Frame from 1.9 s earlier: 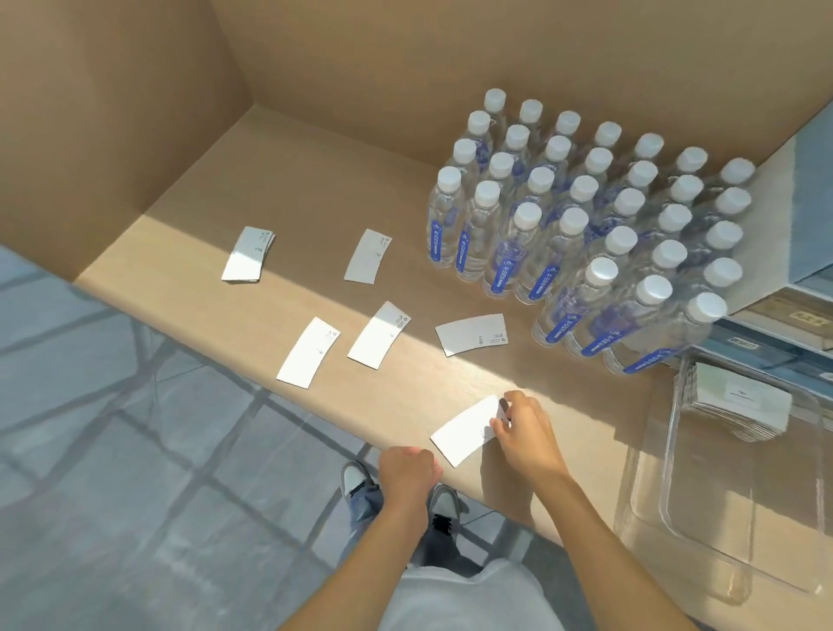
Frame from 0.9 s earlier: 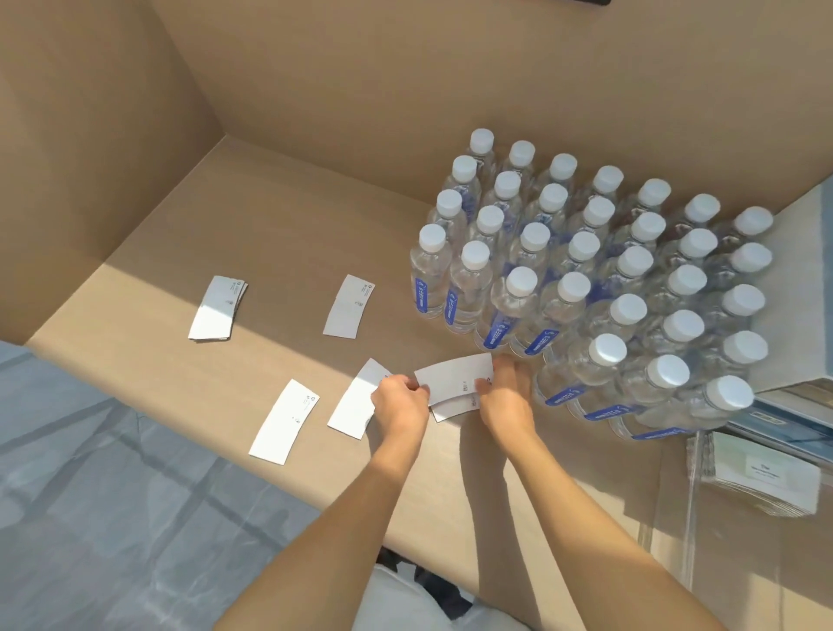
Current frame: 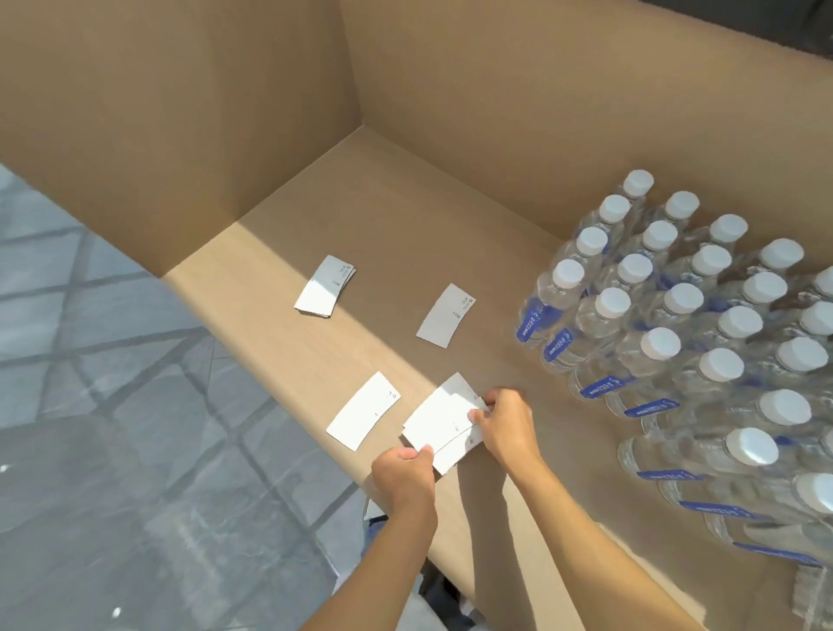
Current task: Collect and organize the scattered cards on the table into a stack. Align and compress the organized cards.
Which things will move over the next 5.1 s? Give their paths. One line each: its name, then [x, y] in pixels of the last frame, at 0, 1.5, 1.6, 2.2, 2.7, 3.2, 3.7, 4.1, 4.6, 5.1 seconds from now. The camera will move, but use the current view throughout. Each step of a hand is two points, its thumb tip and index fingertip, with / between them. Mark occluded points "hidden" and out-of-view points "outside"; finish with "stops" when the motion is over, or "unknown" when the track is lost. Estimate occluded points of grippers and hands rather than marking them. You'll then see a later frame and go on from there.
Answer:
white curved card: [437, 416] [332, 407] [336, 404] [435, 323] [435, 318] [444, 362] [494, 461] [499, 466] stops
white curved card: [445, 315] [445, 315] [445, 315] [464, 350] hidden hidden hidden hidden hidden hidden
left hand: [429, 445]/[427, 455] [328, 438]/[315, 439] [330, 425]/[315, 432] [442, 361]/[432, 356] [438, 356]/[426, 348] [428, 382]/[428, 373] [467, 456]/[485, 445] [474, 463]/[489, 449] [489, 463]/[500, 442] [485, 434]/[497, 449]
right hand: [476, 411]/[483, 415] [377, 386]/[372, 380] [380, 386]/[375, 372] [464, 313]/[465, 307] [466, 309]/[469, 297] [472, 381]/[477, 375] [510, 500]/[519, 483] [513, 498]/[526, 479] [522, 483]/[524, 469] [534, 477]/[512, 471]

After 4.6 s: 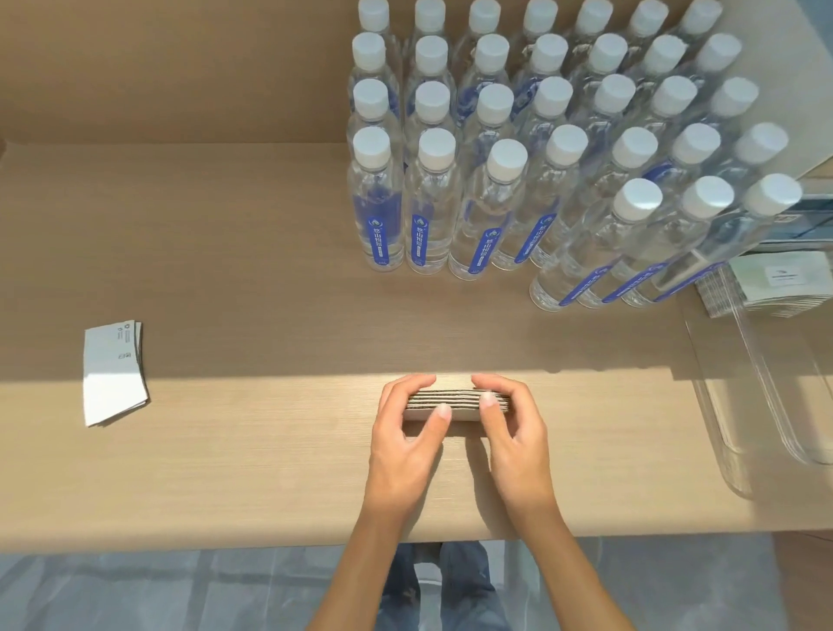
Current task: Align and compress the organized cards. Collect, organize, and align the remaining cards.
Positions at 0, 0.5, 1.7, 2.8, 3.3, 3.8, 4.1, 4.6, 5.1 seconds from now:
white curved card: [457, 403] [453, 402] [449, 384] [453, 355] stops
small stack of white cards: [113, 372] [113, 372] [113, 372] [113, 372] [113, 372] [112, 376] [122, 374] [221, 381] [468, 433]
left hand: [442, 404]/[436, 376] [417, 380]/[439, 385] [426, 396]/[408, 350] [417, 350]/[370, 339] [101, 478]/[91, 489] [95, 434]/[73, 435] [109, 412]/[75, 428] [193, 409]/[178, 387] [437, 443]/[449, 409]
right hand: [483, 396]/[475, 381] [489, 381]/[466, 393] [474, 393]/[485, 364] [506, 349]/[527, 338] [255, 311]/[250, 301] [96, 345]/[112, 324] [114, 355]/[128, 315] [232, 362]/[221, 342] [498, 439]/[499, 413]

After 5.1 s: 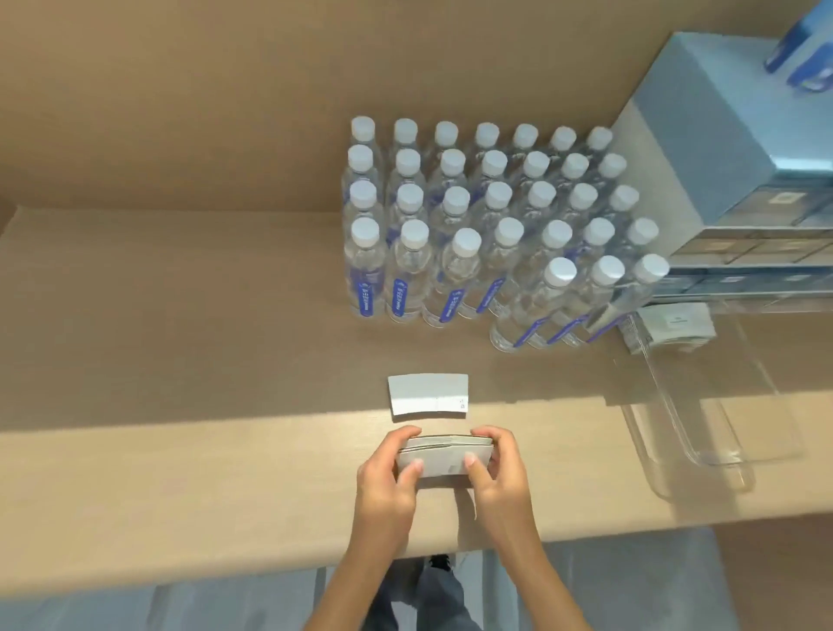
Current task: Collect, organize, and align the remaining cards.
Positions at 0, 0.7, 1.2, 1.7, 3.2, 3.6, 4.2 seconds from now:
white curved card: [428, 393] [428, 393] [428, 393] [428, 393] [432, 397] [448, 435] [450, 445]
small stack of white cards: [444, 457] [456, 460] [446, 462] [439, 440] hidden hidden hidden
left hand: [418, 466]/[428, 435] [423, 450]/[446, 447] [429, 468]/[440, 454] [407, 441]/[402, 416] [407, 408]/[405, 388] [410, 458]/[429, 424] [421, 426]/[434, 412]
right hand: [468, 459]/[468, 437] [488, 444]/[470, 454] [473, 448]/[464, 453] [456, 441]/[475, 424] [454, 400]/[465, 382] [479, 409]/[466, 419] [481, 421]/[460, 417]

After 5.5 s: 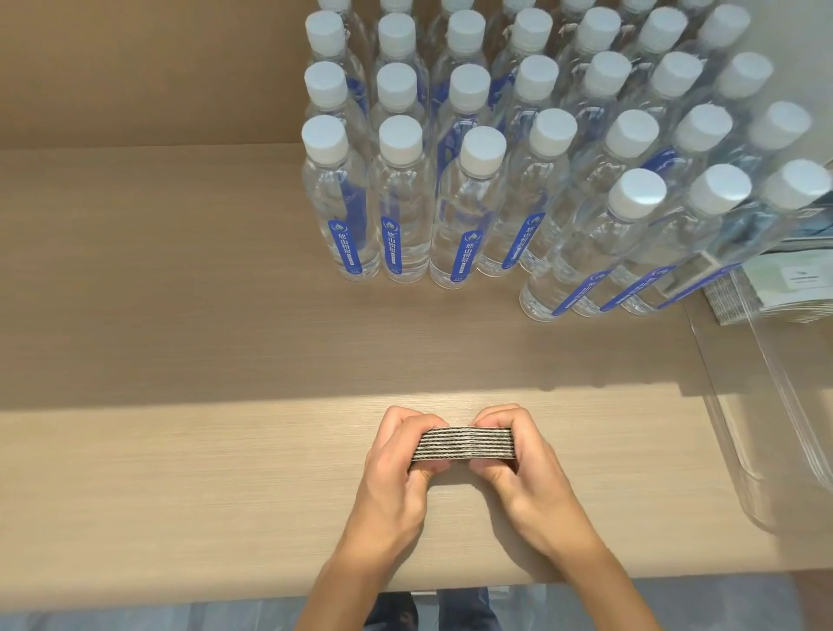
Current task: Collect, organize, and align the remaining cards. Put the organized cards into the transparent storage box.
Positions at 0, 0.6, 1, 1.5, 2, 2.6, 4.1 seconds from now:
white curved card: [463, 444] [470, 353] [434, 297] outside outside outside [812, 334]
left hand: [423, 457]/[450, 430] [457, 367]/[451, 350] [405, 324]/[421, 303] [786, 422]/[771, 398] outside outside [786, 345]/[812, 368]
right hand: [474, 458]/[474, 432] [497, 348]/[491, 343] [483, 304]/[449, 292] outside outside outside [803, 347]/[821, 368]

